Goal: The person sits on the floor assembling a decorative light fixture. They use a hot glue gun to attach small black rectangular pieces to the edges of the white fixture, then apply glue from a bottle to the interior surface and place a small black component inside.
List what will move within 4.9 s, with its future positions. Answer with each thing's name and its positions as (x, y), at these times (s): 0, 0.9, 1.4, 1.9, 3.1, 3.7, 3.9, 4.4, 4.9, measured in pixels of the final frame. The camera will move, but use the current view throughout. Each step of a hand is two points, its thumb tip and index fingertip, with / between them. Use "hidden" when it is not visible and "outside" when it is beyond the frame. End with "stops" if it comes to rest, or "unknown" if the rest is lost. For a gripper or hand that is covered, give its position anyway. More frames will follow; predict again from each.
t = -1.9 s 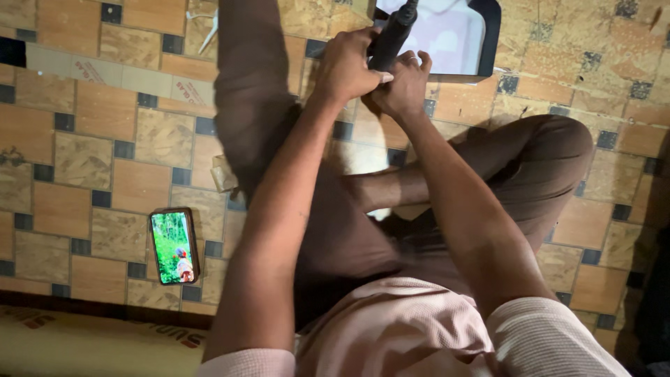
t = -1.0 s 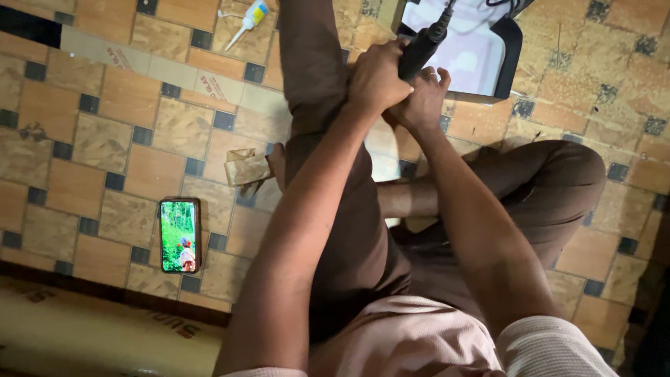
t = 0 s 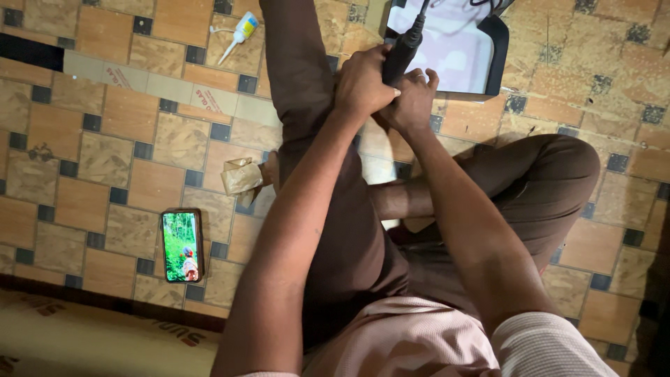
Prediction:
black corded hair straightener: (400, 58) (396, 59) (386, 58) (394, 56) stops

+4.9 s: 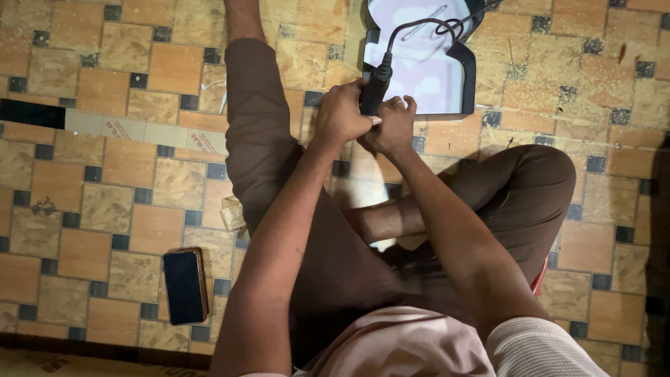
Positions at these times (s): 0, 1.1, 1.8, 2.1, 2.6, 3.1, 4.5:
black corded hair straightener: (375, 91) (376, 90) (376, 90) (376, 90) (376, 90) (375, 91) (418, 58)
left hand: (378, 119)/(369, 87) (376, 116)/(369, 90) (377, 119)/(371, 89) (378, 119)/(372, 89) (377, 120)/(370, 90) (376, 120)/(370, 93) (411, 94)/(413, 54)
right hand: (359, 133)/(367, 113) (359, 131)/(368, 111) (357, 130)/(366, 111) (359, 131)/(366, 112) (360, 131)/(366, 112) (358, 131)/(364, 111) (429, 114)/(456, 33)

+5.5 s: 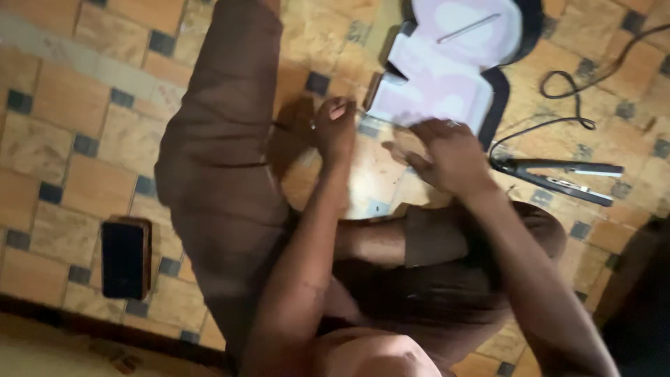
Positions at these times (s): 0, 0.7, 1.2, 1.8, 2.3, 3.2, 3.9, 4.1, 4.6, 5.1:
left hand: (356, 94)/(348, 94) (364, 115)/(361, 107) (368, 118)/(363, 116) (353, 120)/(361, 119) (354, 123)/(363, 123) (369, 135)/(367, 120) (365, 128)/(370, 118) (373, 103)/(346, 75) (372, 131)/(361, 122) (364, 135)/(368, 112)
right hand: (414, 158)/(417, 130) (384, 142)/(382, 133) (381, 143)/(383, 136) (382, 138)/(382, 132) (380, 139)/(381, 131) (380, 133)/(383, 125) (373, 134)/(376, 126) (376, 131)/(373, 124) (376, 133)/(377, 123) (367, 134)/(372, 127)

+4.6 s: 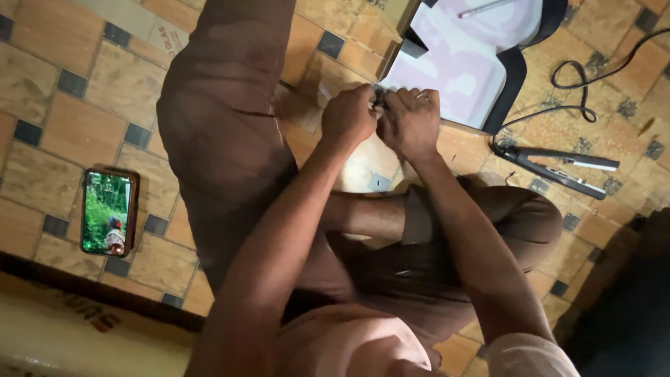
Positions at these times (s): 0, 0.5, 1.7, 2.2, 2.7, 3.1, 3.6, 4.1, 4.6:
small black edging piece: (378, 98) (375, 105) (375, 103) (395, 80) (388, 80) (388, 84) (390, 85) (393, 89) (396, 106)
left hand: (378, 110)/(369, 101) (370, 114)/(377, 90) (376, 107)/(377, 91) (368, 85)/(385, 57) (365, 89)/(385, 66) (368, 88)/(384, 67) (403, 71)/(378, 67) (393, 72)/(383, 64) (407, 96)/(387, 98)
right hand: (384, 112)/(386, 101) (374, 112)/(380, 105) (378, 111)/(381, 104) (408, 94)/(410, 86) (395, 97)/(393, 81) (399, 102)/(395, 78) (391, 107)/(393, 81) (399, 112)/(400, 89) (396, 116)/(405, 113)

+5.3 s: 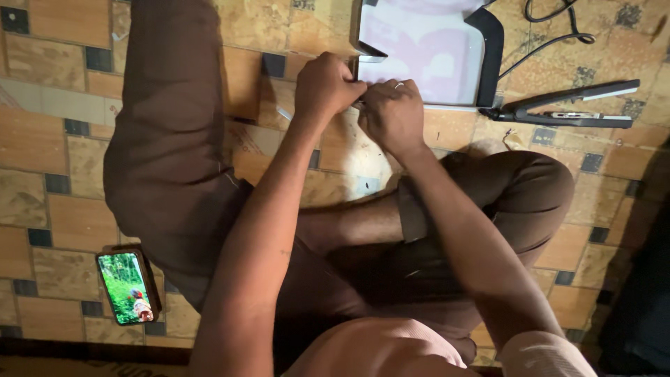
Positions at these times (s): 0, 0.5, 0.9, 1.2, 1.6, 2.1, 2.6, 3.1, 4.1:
left hand: (367, 85)/(347, 90) (371, 75)/(351, 89) (366, 73)/(359, 61) (368, 65)/(366, 52) (368, 72)/(361, 54) (361, 68)/(355, 54) (365, 75)/(356, 80) (381, 77)/(358, 83) (362, 76)/(351, 67)
right hand: (366, 106)/(368, 104) (365, 106)/(367, 99) (364, 104)/(369, 95) (370, 104)/(375, 93) (369, 103)/(375, 96) (370, 105)/(373, 97) (370, 102)/(373, 94) (379, 103)/(381, 101) (368, 107)/(372, 101)

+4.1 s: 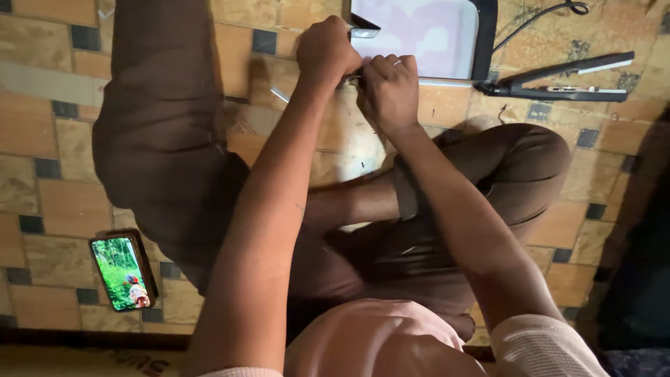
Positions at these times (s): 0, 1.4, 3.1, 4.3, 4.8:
small white glue bottle: hidden hidden (83, 23) outside outside
small black edging piece: (355, 76) (340, 74) hidden hidden hidden
left hand: (355, 57)/(344, 47) (334, 57)/(335, 61) (187, 160)/(180, 148) outside outside
right hand: (361, 86)/(365, 79) (358, 165)/(365, 143) (380, 163)/(379, 136) (416, 147)/(415, 127) (394, 4)/outside

